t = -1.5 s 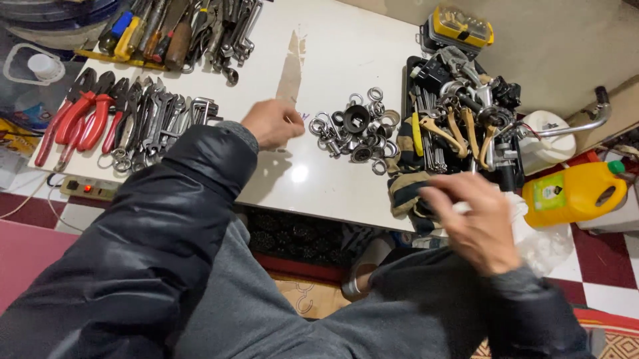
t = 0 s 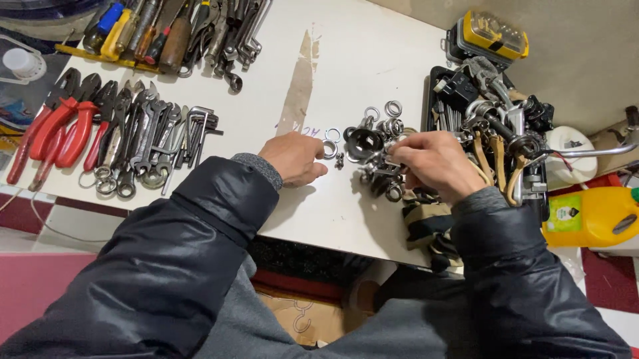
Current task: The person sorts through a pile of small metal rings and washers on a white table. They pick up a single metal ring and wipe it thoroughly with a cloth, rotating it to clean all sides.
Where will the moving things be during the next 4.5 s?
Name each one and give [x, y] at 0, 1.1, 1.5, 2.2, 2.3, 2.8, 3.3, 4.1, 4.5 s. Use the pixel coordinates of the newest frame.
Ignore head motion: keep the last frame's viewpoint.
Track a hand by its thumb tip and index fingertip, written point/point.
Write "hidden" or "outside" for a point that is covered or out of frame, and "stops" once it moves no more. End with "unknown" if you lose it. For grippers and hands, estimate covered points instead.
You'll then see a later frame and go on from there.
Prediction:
thin metal rod: hidden [354, 148] [361, 152] [380, 154] [375, 155] [377, 163] [383, 166] [439, 121] [441, 110]
left hand: [322, 170]/[321, 157] [373, 158]/[360, 146] [373, 160]/[358, 153] [358, 166]/[345, 151] [361, 169]/[347, 148] [368, 163]/[364, 168] [370, 162]/[370, 160] [363, 161]/[361, 157] [363, 158]/[359, 151]
right hand: [393, 156]/[387, 151] [377, 149]/[372, 144] [379, 139]/[379, 135] [403, 136]/[406, 129] [397, 143]/[401, 135] [388, 158]/[382, 146] [396, 167]/[385, 153] [460, 133]/[459, 121] [462, 124]/[465, 111]

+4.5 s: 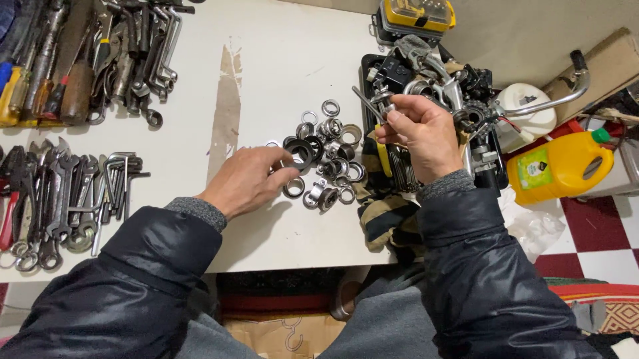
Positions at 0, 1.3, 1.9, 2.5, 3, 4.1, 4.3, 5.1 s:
thin metal rod: [367, 104] [312, 161] [366, 108] [366, 117] [366, 123] [359, 107] stops
black bearing cup: [313, 148] [313, 148] [313, 148] [313, 148] [313, 148] [311, 147] [314, 146] [337, 137]
left hand: [295, 172]/[293, 164] [306, 172]/[301, 140] [292, 144]/[278, 145] [296, 155]/[281, 154] [288, 147]/[275, 150] [292, 197]/[274, 174] [280, 197]/[250, 168] [296, 204]/[264, 167]
right hand: [390, 114]/[392, 100] [330, 165]/[318, 152] [382, 104]/[387, 94] [392, 101]/[390, 100] [373, 127]/[376, 116] [307, 159]/[317, 136] [319, 150]/[318, 139] [327, 161]/[343, 116]

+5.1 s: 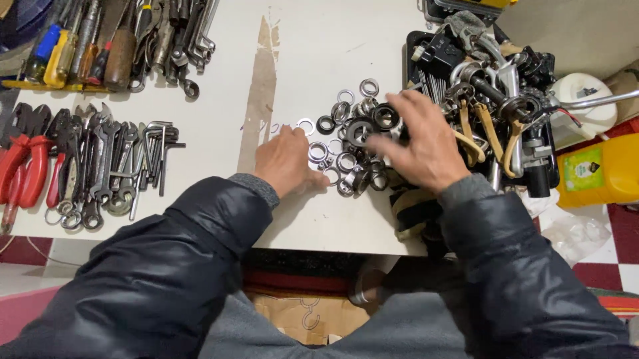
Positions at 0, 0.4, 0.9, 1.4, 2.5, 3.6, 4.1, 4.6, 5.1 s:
black and tan striped cloth: [412, 213] [412, 213] [412, 213] [412, 213] [412, 213] [412, 213] [422, 221] [378, 190] [374, 170]
large dark metal ring: [359, 132] [359, 132] [359, 132] [359, 132] [343, 99] [397, 156] [410, 217] [373, 206] hidden
black bearing cup: [385, 117] [380, 95] stops
left hand: [327, 186]/[297, 146] [332, 195]/[305, 158] [334, 163]/[308, 137] [325, 161]/[291, 133] [315, 131]/[305, 124] [358, 158]/[354, 151] [363, 160]/[359, 148] [366, 168]/[367, 159] [366, 169]/[375, 152]
right hand: [366, 143]/[386, 96] [359, 193]/[354, 150] [359, 162]/[360, 123] [385, 183]/[396, 161] [345, 128]/[344, 127] [405, 138]/[396, 141] [427, 229]/[434, 203] [391, 184]/[399, 151] [370, 120]/[357, 123]

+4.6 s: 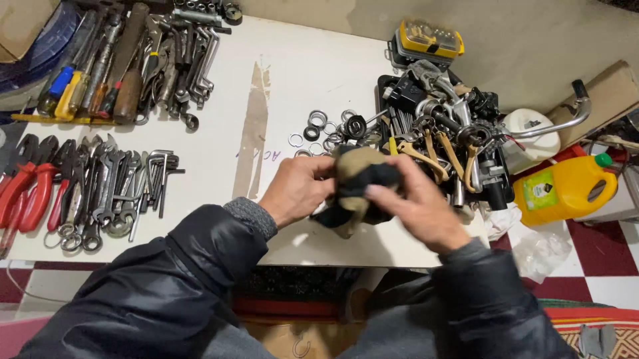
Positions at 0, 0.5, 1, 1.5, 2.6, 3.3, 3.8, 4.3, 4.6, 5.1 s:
black and tan striped cloth: [359, 185] [358, 166] [347, 163] [340, 159] [336, 161] [347, 161] [340, 161] [340, 159] [352, 155] [351, 158]
large dark metal ring: [344, 165] [343, 164] [337, 159] [328, 153] hidden hidden hidden hidden hidden hidden
left hand: [349, 180]/[349, 173] [349, 178]/[356, 164] [336, 175]/[344, 165] [330, 163]/[341, 153] [320, 180]/[322, 184] [330, 178]/[332, 182] [327, 175]/[331, 175] [327, 175]/[333, 174] [339, 175]/[338, 162] [345, 167]/[343, 169]
right hand: [370, 191]/[375, 165] [351, 137]/[340, 140] [358, 136]/[344, 148] [350, 144]/[339, 147] [337, 137]/[329, 141] [345, 133]/[340, 130] [342, 137]/[335, 138] [336, 140]/[331, 138] [352, 130]/[346, 137] [360, 134]/[346, 128]

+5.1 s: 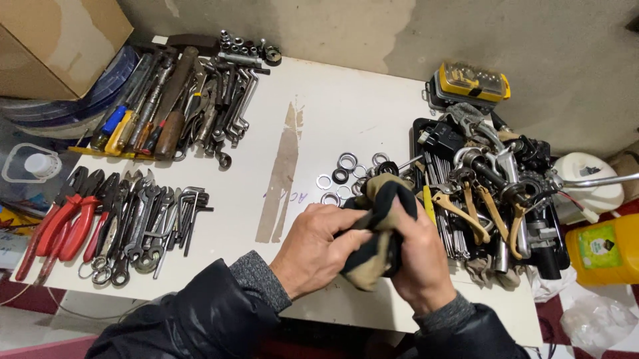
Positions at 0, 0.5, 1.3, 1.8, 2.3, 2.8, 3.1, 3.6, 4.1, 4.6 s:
black and tan striped cloth: [377, 227] [378, 232] [372, 231] [368, 234] [370, 223] [368, 224] [388, 219] [385, 220] [389, 220] [375, 230]
large dark metal ring: hidden [364, 225] hidden hidden hidden hidden [354, 204] [353, 207] [362, 206] [353, 233]
left hand: [370, 233]/[367, 234] [367, 238]/[376, 223] [363, 235]/[377, 222] [361, 238]/[375, 218] [354, 237]/[362, 231] [360, 234]/[358, 240] [363, 211]/[368, 201] [362, 210]/[367, 196] [353, 200]/[368, 200] [357, 211]/[369, 212]
right hand: [388, 197]/[374, 185] [390, 197]/[370, 190] [382, 199]/[368, 194] [384, 197]/[366, 184] [373, 205]/[370, 195] [362, 212]/[360, 201] [403, 187]/[389, 186] [389, 198]/[382, 195] [396, 189]/[389, 181] [371, 218]/[371, 197]

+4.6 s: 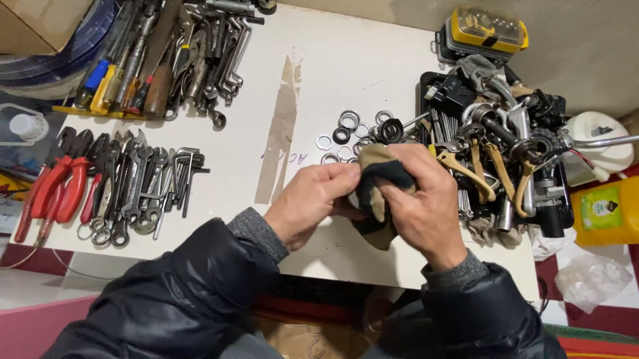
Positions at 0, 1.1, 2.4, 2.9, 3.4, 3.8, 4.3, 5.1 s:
black and tan striped cloth: [378, 189] [392, 178] [389, 190] [398, 189] [397, 187] [397, 196] [385, 193] [394, 181]
large dark metal ring: [355, 193] [349, 156] [360, 166] [363, 165] [365, 162] [365, 191] [360, 171] [362, 163]
left hand: [359, 170]/[372, 172] [334, 138]/[348, 131] [348, 154]/[354, 162] [349, 155]/[353, 164] [350, 156]/[353, 160] [366, 169]/[379, 181] [355, 161]/[371, 165] [354, 159]/[361, 168]
right hand: [375, 177]/[375, 155] [385, 168]/[394, 145] [390, 194]/[385, 146] [402, 188]/[400, 139] [402, 183]/[398, 142] [394, 192]/[394, 162] [377, 187]/[378, 160] [394, 185]/[396, 138]

